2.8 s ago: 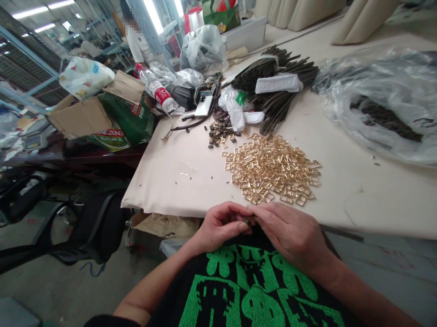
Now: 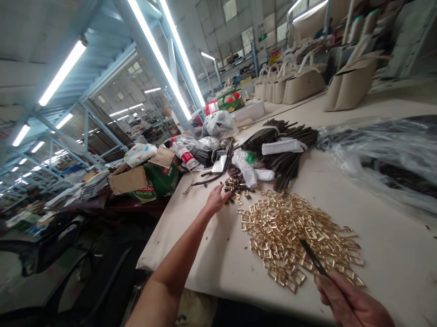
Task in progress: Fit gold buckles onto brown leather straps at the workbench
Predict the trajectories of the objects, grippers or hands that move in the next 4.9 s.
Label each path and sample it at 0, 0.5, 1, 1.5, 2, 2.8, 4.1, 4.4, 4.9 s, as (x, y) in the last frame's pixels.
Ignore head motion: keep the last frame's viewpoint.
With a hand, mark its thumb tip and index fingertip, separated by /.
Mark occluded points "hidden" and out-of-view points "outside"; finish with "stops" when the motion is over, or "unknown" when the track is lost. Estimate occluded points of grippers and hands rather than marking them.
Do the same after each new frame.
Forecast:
brown leather strap: hidden hidden hidden (313, 279) (318, 278) (295, 273) (255, 260) (254, 258) (255, 252)
gold rectangular buckle: hidden hidden hidden hidden hidden (239, 236) (251, 279) (256, 278) (249, 263)
left hand: (231, 194)/(228, 187) (243, 207)/(248, 203) (236, 191)/(237, 189) (245, 197)/(246, 196) (240, 197)/(242, 194) (236, 236)/(238, 232) (252, 285)/(250, 271) (253, 283)/(256, 283) (242, 257)/(242, 259)

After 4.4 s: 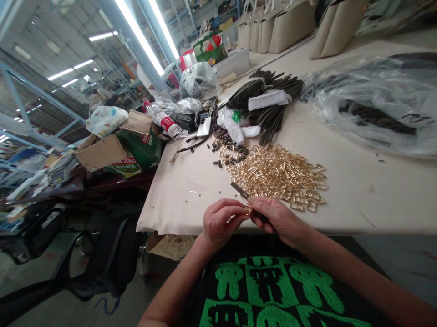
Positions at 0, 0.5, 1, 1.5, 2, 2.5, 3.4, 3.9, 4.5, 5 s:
brown leather strap: (246, 197) (247, 193) (256, 192) (258, 193) (258, 210) (264, 200) (257, 207) (252, 215) (257, 219) (250, 217)
gold rectangular buckle: (249, 211) (242, 202) (244, 203) (236, 200) (245, 197) (266, 206) (263, 212) (257, 219) (253, 219) (253, 222)
left hand: (246, 215)/(249, 214) (235, 199)/(235, 201) (248, 209)/(242, 197) (239, 201)/(234, 197) (245, 199)/(238, 202) (259, 210)/(258, 203) (263, 214)/(258, 209) (256, 216)/(252, 214) (253, 216)/(248, 213) (252, 214)/(249, 217)
right hand: (246, 200)/(251, 217) (248, 197)/(248, 213) (248, 198)/(250, 206) (260, 203)/(262, 215) (262, 215)/(263, 223) (265, 206)/(263, 219) (261, 212)/(264, 232) (255, 218)/(255, 229) (263, 222)/(261, 229) (262, 225)/(260, 234)

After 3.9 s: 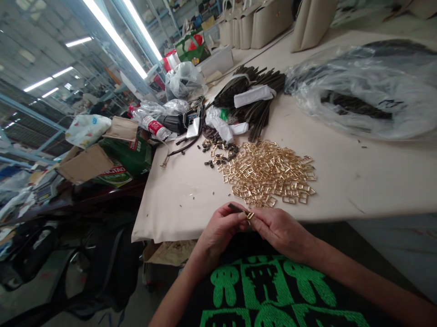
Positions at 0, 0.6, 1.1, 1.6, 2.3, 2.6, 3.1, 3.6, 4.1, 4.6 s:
brown leather strap: (244, 213) (250, 218) (243, 216) (250, 214) (250, 214) (251, 216) (252, 216) (255, 231) (271, 203) (237, 177)
gold rectangular buckle: (250, 217) (246, 218) (246, 221) (248, 213) (248, 216) (249, 215) (251, 216) (257, 230) (257, 222) (242, 205)
left hand: (248, 215)/(245, 213) (244, 215)/(241, 212) (245, 213)/(243, 216) (243, 214)/(252, 206) (246, 213)/(246, 211) (246, 213)/(245, 213) (248, 214)/(244, 212) (257, 228)/(262, 221) (257, 226)/(260, 225) (242, 202)/(242, 206)
right hand: (248, 217)/(249, 228) (256, 220)/(255, 227) (255, 223)/(255, 233) (251, 215)/(253, 226) (253, 216)/(261, 228) (253, 218)/(258, 227) (254, 214)/(260, 226) (259, 227)/(269, 242) (257, 212)/(258, 213) (246, 209)/(235, 205)

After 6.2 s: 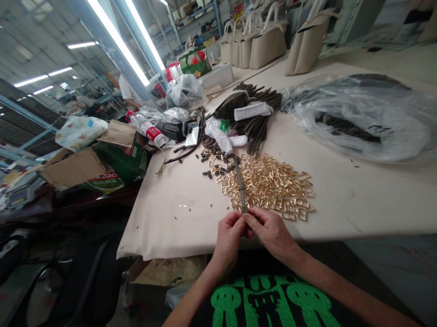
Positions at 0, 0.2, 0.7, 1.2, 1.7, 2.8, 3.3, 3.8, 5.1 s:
brown leather strap: (241, 187) (242, 187) (240, 187) (239, 186) (241, 182) (283, 176) hidden hidden (265, 234)
gold rectangular buckle: (245, 216) (245, 216) (243, 216) (245, 213) (249, 205) (271, 208) hidden hidden (265, 237)
small brown leather keeper loop: hidden hidden hidden hidden hidden hidden (202, 173) (209, 174) (262, 232)
left hand: (248, 216)/(249, 223) (248, 217)/(248, 222) (247, 218)/(247, 220) (250, 215)/(251, 222) (238, 196)/(240, 198) (273, 207)/(263, 206) (255, 197)/(257, 200) (208, 178)/(211, 176) (257, 228)/(253, 225)
right hand: (243, 214)/(245, 226) (242, 215)/(241, 220) (248, 215)/(241, 212) (246, 209)/(247, 220) (250, 207)/(250, 214) (276, 219)/(268, 215) unknown

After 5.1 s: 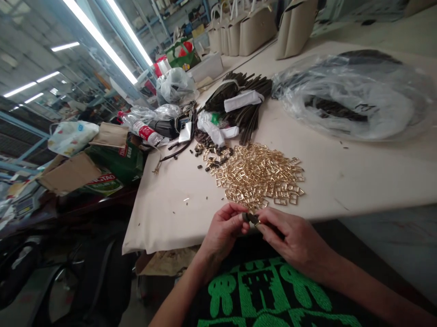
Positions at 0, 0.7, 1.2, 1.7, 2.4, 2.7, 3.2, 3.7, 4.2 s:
brown leather strap: (255, 220) (259, 227) (296, 208) (242, 182) (228, 183) (229, 182) (231, 179) (229, 205) (211, 218)
small brown leather keeper loop: (247, 217) (253, 227) (256, 230) (249, 217) (256, 212) (258, 211) (255, 208) (255, 220) hidden
left hand: (247, 214)/(245, 212) (254, 231)/(251, 223) (252, 228)/(252, 225) (248, 226)/(245, 225) (249, 220)/(249, 223) (251, 220)/(250, 224) (251, 217)/(247, 220) (248, 224)/(246, 206) (249, 234)/(248, 224)
right hand: (261, 223)/(260, 232) (264, 228)/(269, 242) (265, 232)/(261, 236) (264, 224)/(254, 220) (264, 222)/(247, 208) (260, 221)/(247, 209) (259, 218)/(257, 227) (258, 225)/(259, 237) (257, 227)/(258, 241)

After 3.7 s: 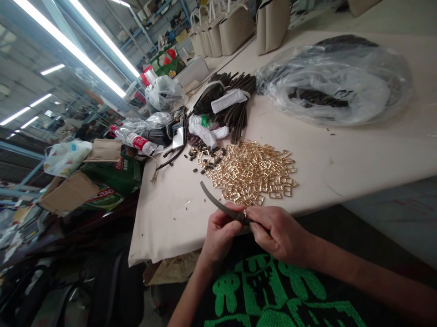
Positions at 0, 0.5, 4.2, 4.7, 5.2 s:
brown leather strap: (222, 206) (206, 221) (128, 122) hidden hidden
left hand: (241, 222)/(239, 205) (244, 232)/(242, 223) (136, 128)/(133, 130) (150, 104)/(151, 107) (199, 180)/(195, 166)

